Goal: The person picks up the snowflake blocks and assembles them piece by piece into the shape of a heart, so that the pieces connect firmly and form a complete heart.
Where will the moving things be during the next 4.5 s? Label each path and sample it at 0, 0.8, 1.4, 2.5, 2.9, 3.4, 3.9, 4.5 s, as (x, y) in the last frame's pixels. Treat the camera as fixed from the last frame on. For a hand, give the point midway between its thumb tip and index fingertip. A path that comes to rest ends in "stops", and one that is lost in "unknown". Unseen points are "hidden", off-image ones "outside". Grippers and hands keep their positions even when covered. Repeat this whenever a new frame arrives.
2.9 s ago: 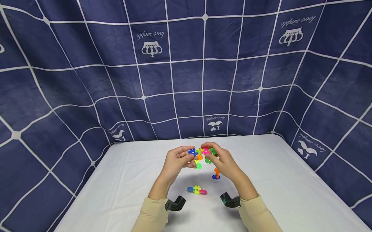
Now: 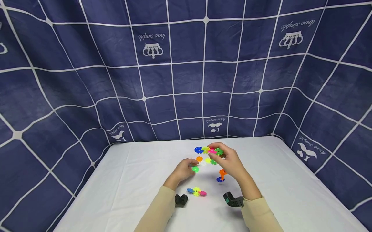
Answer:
green snowflake block: (195, 169) (195, 170) (190, 162) (190, 151) (192, 152) (195, 153) stops
left hand: (195, 171) (194, 174) (187, 163) (190, 151) (191, 153) (194, 155) (195, 156) (197, 156)
right hand: (207, 152) (207, 152) (207, 153) (205, 155) (205, 155) (201, 157) stops

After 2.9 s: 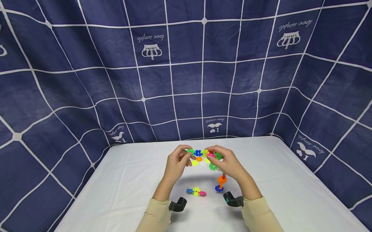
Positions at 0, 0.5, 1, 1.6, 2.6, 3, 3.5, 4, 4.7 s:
long multicolored snowflake block chain: (212, 154) (213, 156) (213, 156) (215, 156) (220, 154) stops
green snowflake block: (191, 152) (194, 153) (194, 154) (195, 154) (201, 151) stops
left hand: (191, 153) (193, 155) (195, 156) (196, 156) (192, 159) (193, 161) (193, 166) (193, 168) (189, 168)

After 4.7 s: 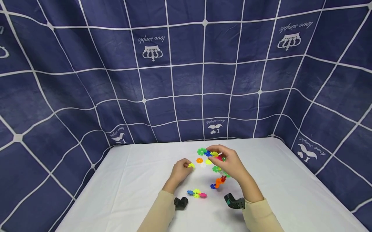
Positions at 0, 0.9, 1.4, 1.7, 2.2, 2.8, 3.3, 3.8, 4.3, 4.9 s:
yellow snowflake block: (191, 166) (186, 151) (191, 153) (192, 153) (192, 154) (192, 153) (195, 152) (198, 149) stops
left hand: (190, 169) (188, 151) (192, 153) (194, 155) (194, 156) (195, 155) (191, 153) (192, 159) (196, 162) (202, 165)

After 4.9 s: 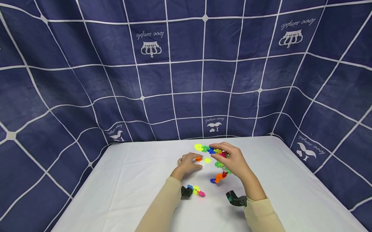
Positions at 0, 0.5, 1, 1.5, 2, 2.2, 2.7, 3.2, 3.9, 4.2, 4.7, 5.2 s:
yellow snowflake block: (198, 148) (197, 148) (198, 148) (198, 148) (199, 148) (198, 148) (199, 150) (199, 152) stops
white snowflake block: (202, 164) (201, 164) (198, 166) (196, 164) (190, 149) (190, 148) (192, 151) (193, 152) stops
left hand: (201, 164) (201, 167) (196, 169) (193, 166) (189, 151) (188, 149) (190, 151) (190, 152) (191, 154) (192, 156) (192, 157) (192, 153)

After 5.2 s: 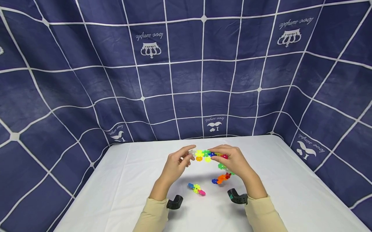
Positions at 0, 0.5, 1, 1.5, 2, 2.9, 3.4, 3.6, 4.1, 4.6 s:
orange snowflake block: (199, 159) (199, 159) (199, 159) (199, 159) (198, 160) (192, 165) (187, 158) (186, 156) (184, 151) (186, 152)
left hand: (192, 153) (191, 155) (193, 157) (196, 158) (197, 161) (192, 168) (185, 159) (184, 154) (186, 151) (188, 152)

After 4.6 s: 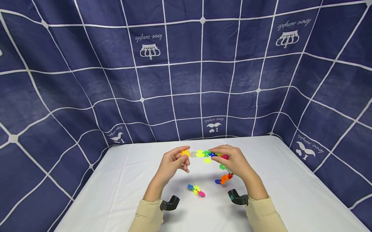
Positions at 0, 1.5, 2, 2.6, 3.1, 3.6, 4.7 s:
yellow snowflake block: (208, 161) (208, 161) (208, 161) (208, 161) (208, 161) (207, 161) (193, 166)
left hand: (187, 153) (188, 155) (187, 157) (198, 163) (205, 161) (206, 163) (193, 164)

